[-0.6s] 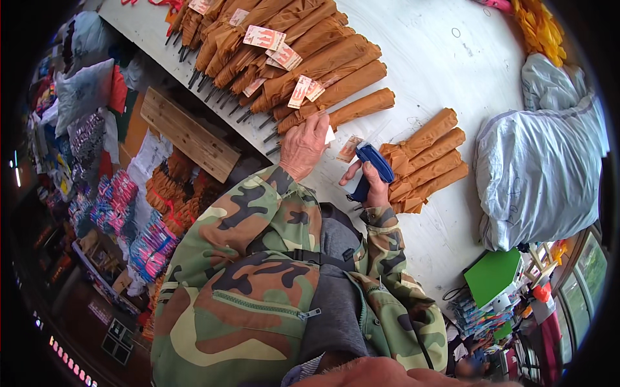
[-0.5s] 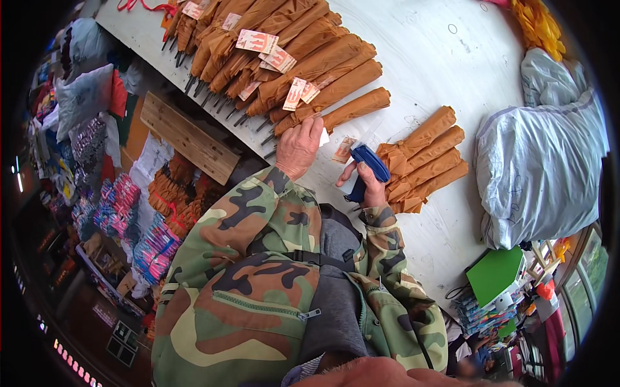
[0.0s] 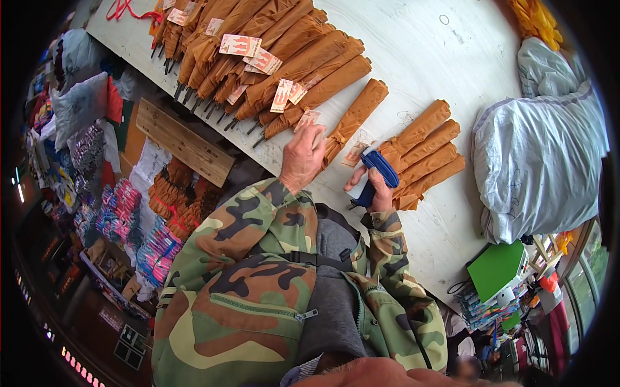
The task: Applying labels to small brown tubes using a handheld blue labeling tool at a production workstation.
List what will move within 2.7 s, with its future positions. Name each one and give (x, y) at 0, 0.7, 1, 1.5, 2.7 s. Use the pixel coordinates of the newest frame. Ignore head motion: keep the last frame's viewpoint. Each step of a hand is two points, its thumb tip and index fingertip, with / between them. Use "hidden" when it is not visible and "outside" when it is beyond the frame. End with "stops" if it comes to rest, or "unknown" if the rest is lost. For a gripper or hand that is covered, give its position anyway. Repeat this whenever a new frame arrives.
blue tagging gun: (379, 171) (367, 165) (365, 165) (380, 171) (371, 159)
brown folded umbrella: (351, 121) (356, 118) (356, 117) (353, 111) (329, 100)
small bunch of paper tags: (319, 140) (337, 144) (338, 145) (340, 137) (283, 119)
left hand: (326, 139)/(322, 126) (338, 139)/(333, 127) (337, 138)/(331, 129) (338, 133)/(331, 124) (290, 123)/(300, 111)
right hand: (373, 168)/(359, 161) (357, 164)/(348, 159) (354, 163)/(347, 160) (370, 166)/(362, 168) (360, 155)/(347, 161)

